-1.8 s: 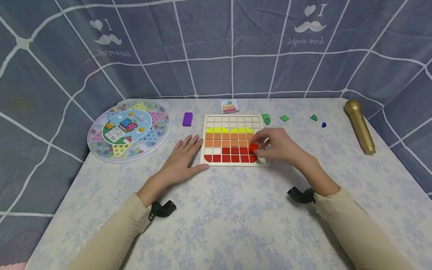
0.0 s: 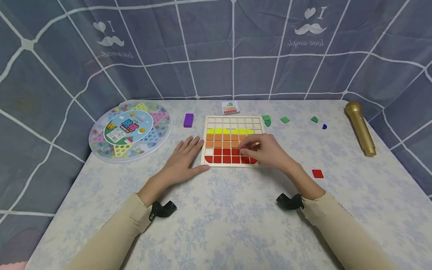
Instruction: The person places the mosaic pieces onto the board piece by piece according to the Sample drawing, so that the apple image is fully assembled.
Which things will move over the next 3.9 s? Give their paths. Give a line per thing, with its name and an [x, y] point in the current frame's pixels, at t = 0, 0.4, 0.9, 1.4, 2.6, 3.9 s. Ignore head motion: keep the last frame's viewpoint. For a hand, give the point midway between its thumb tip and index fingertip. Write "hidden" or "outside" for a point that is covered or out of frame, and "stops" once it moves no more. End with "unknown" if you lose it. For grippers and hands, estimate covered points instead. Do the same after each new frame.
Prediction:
red square tile: [317, 173] [317, 173] [317, 173] [318, 174] [221, 152] [209, 151]
right hand: [239, 151] [278, 156] [309, 173] [314, 176] [219, 152] [221, 137]

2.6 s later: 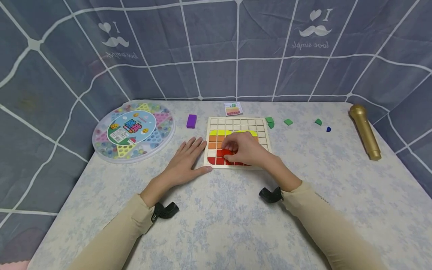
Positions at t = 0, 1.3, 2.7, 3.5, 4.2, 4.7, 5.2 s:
red square tile: [224, 153] [212, 153] stops
green quarter-circle tile: [271, 124] [271, 124] [270, 126] [246, 127] stops
right hand: [222, 154] [224, 138] [269, 127] [245, 123] [243, 125] [259, 116] [285, 119]

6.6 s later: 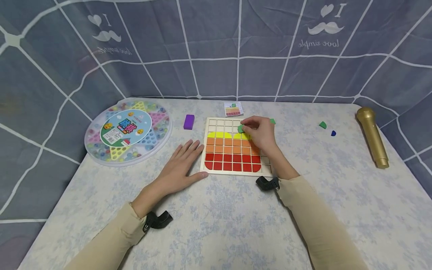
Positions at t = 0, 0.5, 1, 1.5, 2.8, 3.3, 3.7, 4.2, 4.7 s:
green square tile: [272, 121] [272, 121] [272, 121] [272, 121] [257, 118] [246, 123] stops
right hand: [241, 124] [236, 129] [235, 129] [255, 119] [258, 114] [246, 120] [245, 124] [259, 117] [314, 112]

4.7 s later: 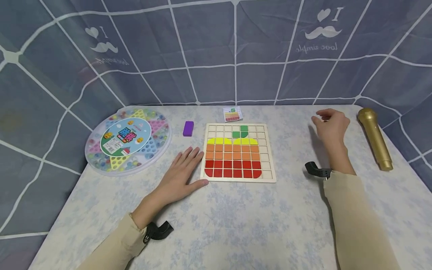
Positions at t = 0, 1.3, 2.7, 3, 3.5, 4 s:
small dark blue tile: hidden [330, 135] hidden [263, 124] hidden hidden
right hand: [314, 115] [329, 136] [310, 126] [264, 124] [227, 133] [223, 135]

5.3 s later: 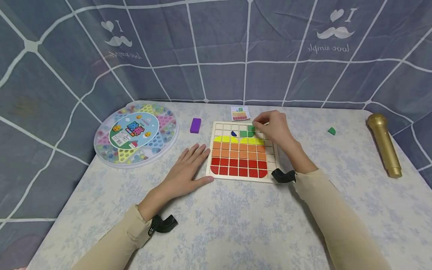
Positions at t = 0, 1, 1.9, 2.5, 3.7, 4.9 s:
green quarter-circle tile: [331, 131] [329, 127] [312, 122] [272, 124] [244, 128] [244, 127]
right hand: [252, 123] [332, 125] [314, 119] [271, 120] [248, 130] [226, 142]

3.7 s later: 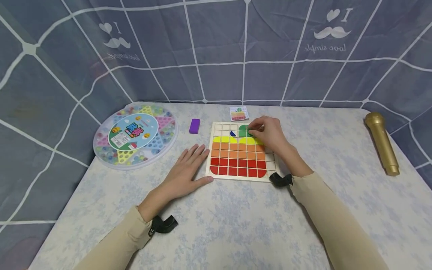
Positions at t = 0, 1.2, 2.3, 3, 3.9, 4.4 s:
right hand: [247, 130] [225, 142] [274, 151] [264, 164] [245, 169] [258, 159]

